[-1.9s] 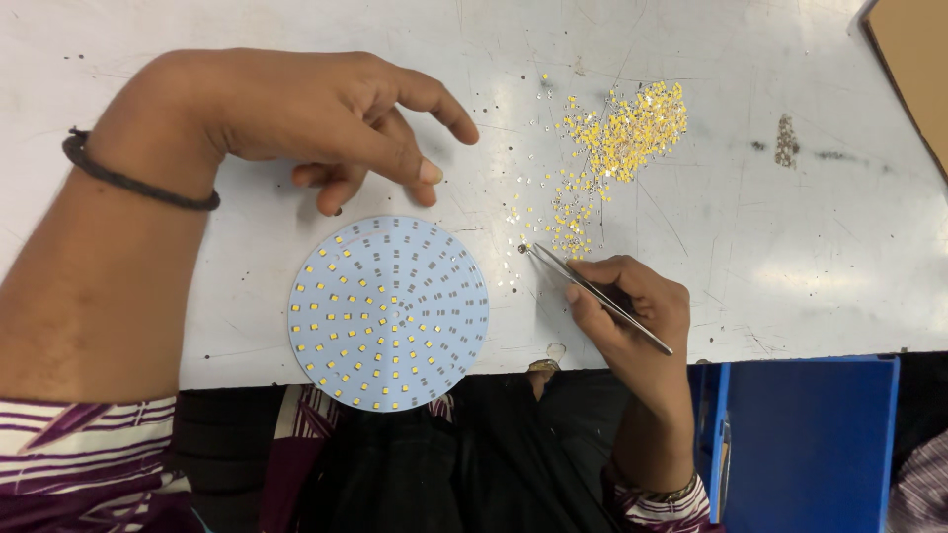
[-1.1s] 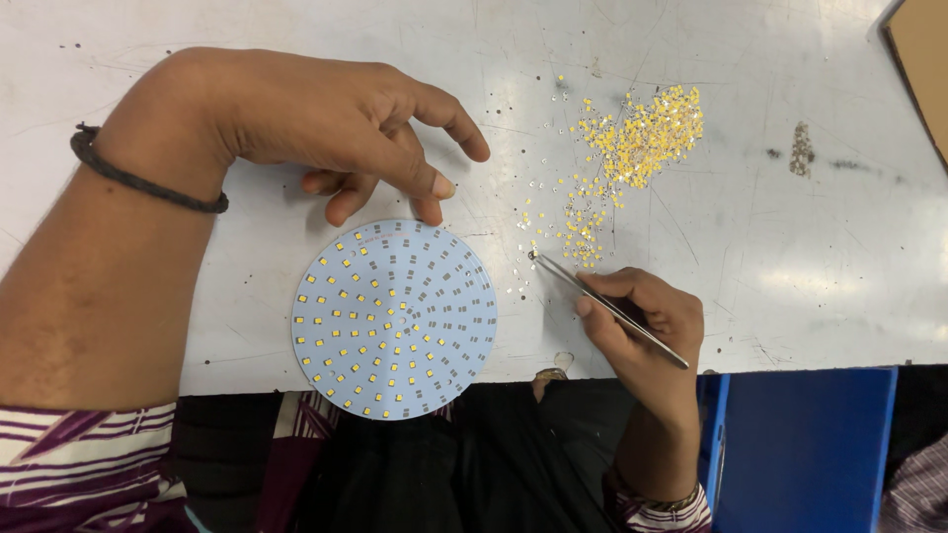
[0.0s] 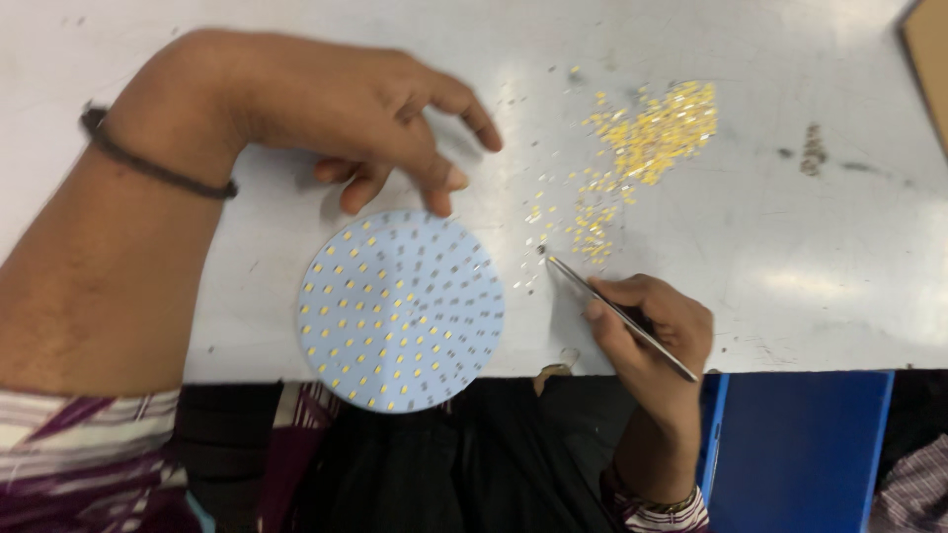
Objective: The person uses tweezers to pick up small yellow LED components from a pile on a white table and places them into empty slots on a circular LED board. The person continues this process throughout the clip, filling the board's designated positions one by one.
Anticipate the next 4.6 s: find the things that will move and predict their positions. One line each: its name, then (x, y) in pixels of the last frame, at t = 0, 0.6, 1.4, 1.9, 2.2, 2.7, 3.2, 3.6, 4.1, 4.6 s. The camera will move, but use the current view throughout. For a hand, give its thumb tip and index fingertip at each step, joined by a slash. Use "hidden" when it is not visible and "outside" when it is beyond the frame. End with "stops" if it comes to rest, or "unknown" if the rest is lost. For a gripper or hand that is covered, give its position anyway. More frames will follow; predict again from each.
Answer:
metal tweezers: (622, 317) (544, 382) (671, 320) (655, 338) (545, 409) (547, 382) (646, 317) (643, 318) (558, 392) (684, 257)
small yellow LED chip: (550, 256) (465, 330) hidden hidden hidden hidden hidden hidden hidden hidden
small yellow LED chip: hidden hidden hidden (593, 270) (474, 344) hidden hidden hidden hidden hidden
small yellow LED chip: hidden hidden hidden hidden hidden hidden (583, 253) (584, 254) (477, 347) hidden
left hand: (455, 192)/(491, 146) (448, 177)/(475, 124) (424, 179)/(441, 127) (420, 170)/(450, 128) (416, 155)/(448, 107) (408, 162)/(438, 120) (406, 169)/(424, 126) (411, 162)/(431, 122) (409, 160)/(437, 113) (402, 160)/(432, 123)
right hand: (591, 299)/(601, 284) (501, 368)/(524, 352) (646, 299)/(650, 288) (626, 309)/(629, 304) (507, 381)/(528, 375) (504, 375)/(514, 355) (617, 301)/(628, 285) (616, 300)/(624, 286) (518, 371)/(535, 366) (671, 231)/(683, 228)

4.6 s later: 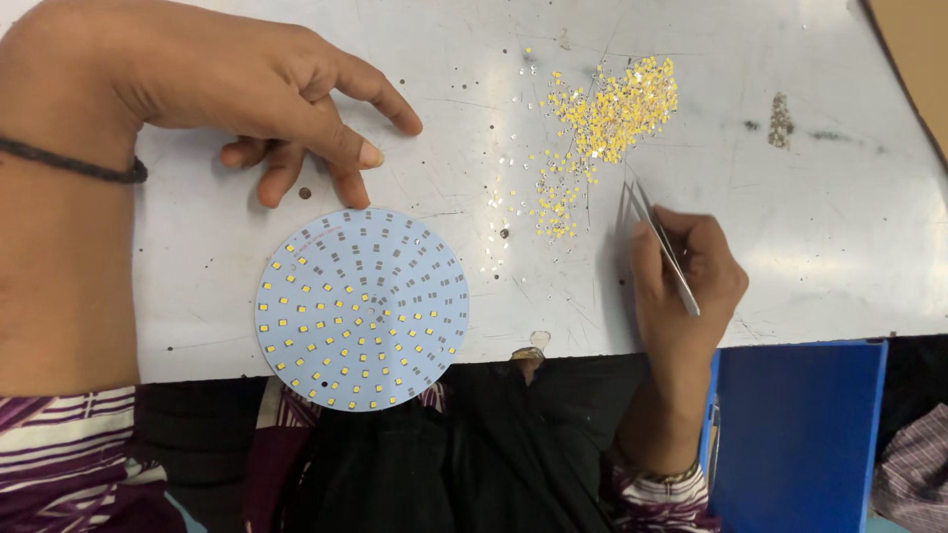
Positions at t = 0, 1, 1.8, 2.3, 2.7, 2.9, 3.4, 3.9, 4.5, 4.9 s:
metal tweezers: (662, 247) (580, 326) (524, 389) (549, 355) (549, 362) (550, 362) (565, 371) (563, 367) (512, 416) (505, 414)
small yellow LED chip: hidden hidden hidden (473, 301) (469, 311) (476, 316) (476, 316) (476, 316) (431, 363) hidden
right hand: (646, 222)/(658, 218) (545, 306)/(557, 296) (481, 374)/(503, 363) (510, 339)/(525, 325) (512, 343)/(527, 331) (512, 346)/(530, 327) (528, 351)/(550, 336) (524, 344)/(545, 335) (477, 394)/(498, 388) (470, 389)/(490, 387)

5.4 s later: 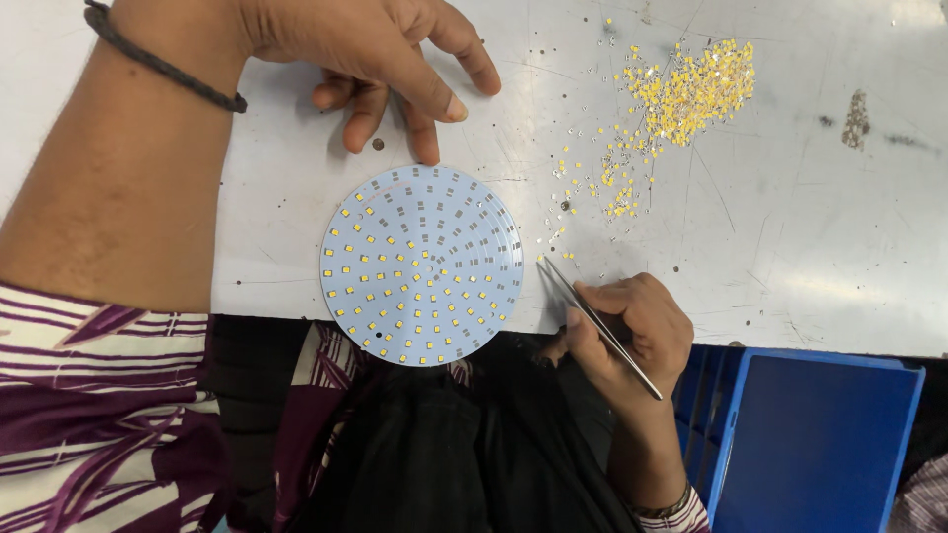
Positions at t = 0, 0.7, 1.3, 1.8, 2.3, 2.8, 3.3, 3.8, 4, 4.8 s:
metal tweezers: (601, 327) (525, 415) (568, 390) (602, 326) (596, 348) (507, 418) (605, 346) (607, 329) (602, 327) (577, 368)
small yellow LED chip: (541, 259) (471, 339) hidden hidden hidden hidden hidden hidden hidden hidden
small yellow LED chip: hidden hidden hidden (558, 251) (550, 270) (465, 337) hidden hidden hidden hidden
small yellow LED chip: hidden hidden hidden hidden hidden (570, 248) (570, 248) (570, 248) (566, 250) (523, 292)
left hand: (441, 115)/(468, 78) (451, 113)/(476, 79) (438, 115)/(467, 75) (448, 114)/(466, 78) (437, 106)/(468, 69) (425, 94)/(446, 80) (443, 110)/(475, 77) (434, 121)/(464, 83) (434, 123)/(463, 86) (434, 102)/(470, 69)
right hand: (570, 305)/(588, 293) (499, 382)/(513, 377) (538, 346)/(553, 349) (580, 301)/(594, 290) (567, 321)/(577, 319) (487, 383)/(501, 378) (574, 317)/(592, 316) (583, 303)/(599, 296) (581, 303)/(596, 297) (553, 330)/(569, 334)

